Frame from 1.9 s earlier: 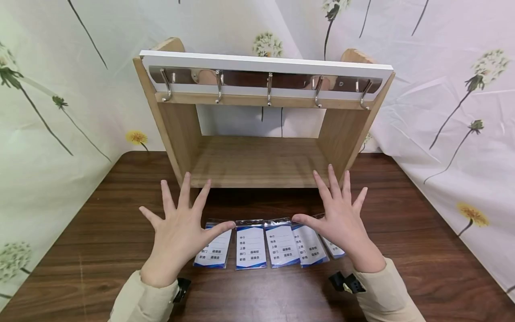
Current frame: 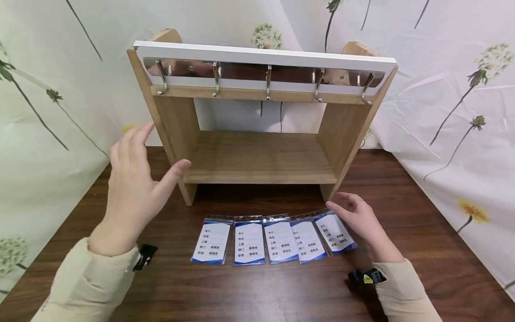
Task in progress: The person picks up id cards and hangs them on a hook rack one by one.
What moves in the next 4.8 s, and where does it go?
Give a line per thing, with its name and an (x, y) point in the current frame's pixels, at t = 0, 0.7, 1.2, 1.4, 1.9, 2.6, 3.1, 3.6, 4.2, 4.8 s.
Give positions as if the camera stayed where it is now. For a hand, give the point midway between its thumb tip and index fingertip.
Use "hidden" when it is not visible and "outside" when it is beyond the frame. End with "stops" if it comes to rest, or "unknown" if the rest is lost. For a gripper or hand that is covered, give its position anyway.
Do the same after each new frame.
left hand: (160, 142) (131, 83) (126, 35) (136, 29) (150, 39) (150, 48) stops
right hand: (322, 198) (320, 209) (317, 214) (317, 215) (315, 217) (316, 219) (317, 223) (318, 222) (317, 227) (319, 228)

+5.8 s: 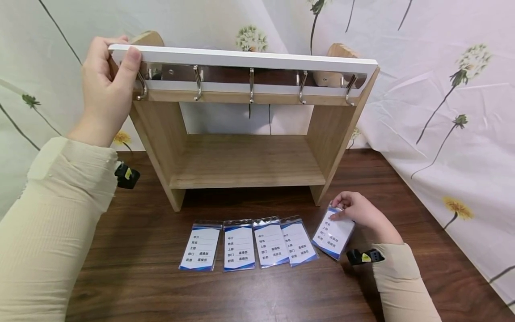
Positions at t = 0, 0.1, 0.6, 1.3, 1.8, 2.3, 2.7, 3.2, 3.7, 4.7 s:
blue and white ID card in clear sleeve: (334, 233) (335, 230) (336, 222) (333, 207) (335, 195) (339, 180) (341, 162) (343, 139) (341, 131) (343, 134)
right hand: (321, 213) (323, 211) (327, 202) (332, 188) (336, 175) (341, 158) (341, 137) (347, 116) (344, 103) (343, 104)

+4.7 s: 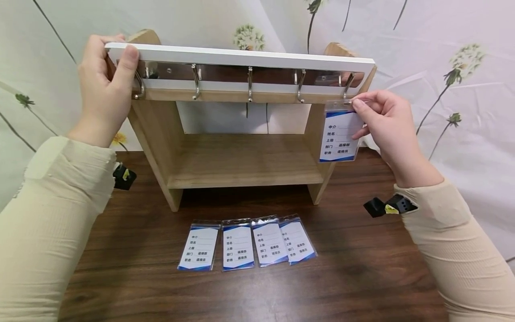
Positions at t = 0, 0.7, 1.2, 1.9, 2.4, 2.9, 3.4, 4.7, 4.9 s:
right hand: (341, 103) (340, 103) (337, 99) (351, 106) (370, 121) (367, 142) (349, 165) (292, 203) (288, 210)

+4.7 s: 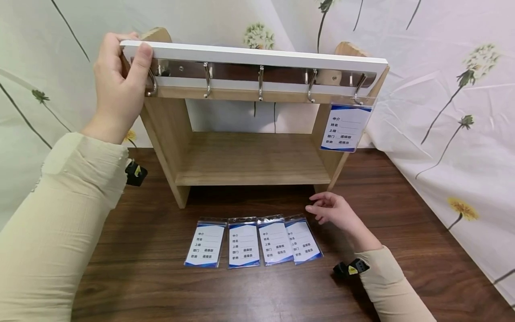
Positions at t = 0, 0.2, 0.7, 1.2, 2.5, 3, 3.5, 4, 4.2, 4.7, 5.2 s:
right hand: (299, 203) (295, 210) (290, 221) (287, 223) (287, 228) (290, 230) (292, 233) (294, 234) (294, 234) (294, 234) (294, 222)

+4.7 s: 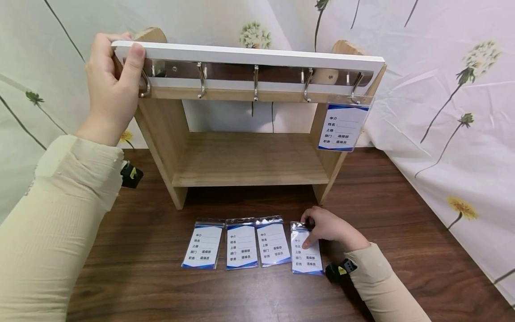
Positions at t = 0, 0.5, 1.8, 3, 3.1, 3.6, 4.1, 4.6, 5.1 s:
blue and white ID card in clear sleeve: (306, 249) (306, 239) (301, 225) (314, 196) (314, 196) (315, 185) (310, 170) (310, 157) (311, 149)
right hand: (292, 235) (293, 223) (293, 205) (313, 182) (314, 179) (315, 164) (313, 149) (313, 133) (313, 121)

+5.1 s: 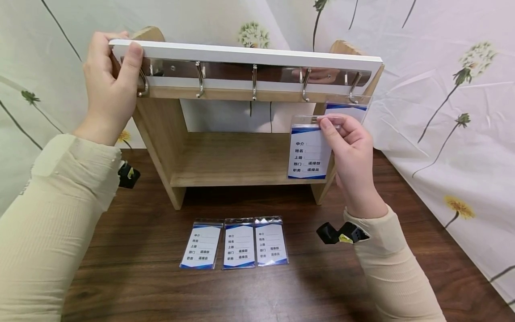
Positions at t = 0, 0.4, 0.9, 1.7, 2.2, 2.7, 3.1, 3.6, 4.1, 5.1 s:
blue and white ID card in clear sleeve: (310, 148) (307, 145) (306, 140) (304, 132) (303, 130) (303, 130) (301, 130) (299, 127) stops
right hand: (311, 121) (307, 116) (307, 112) (303, 102) (302, 99) (301, 98) (301, 98) (298, 98) (300, 112) (290, 152)

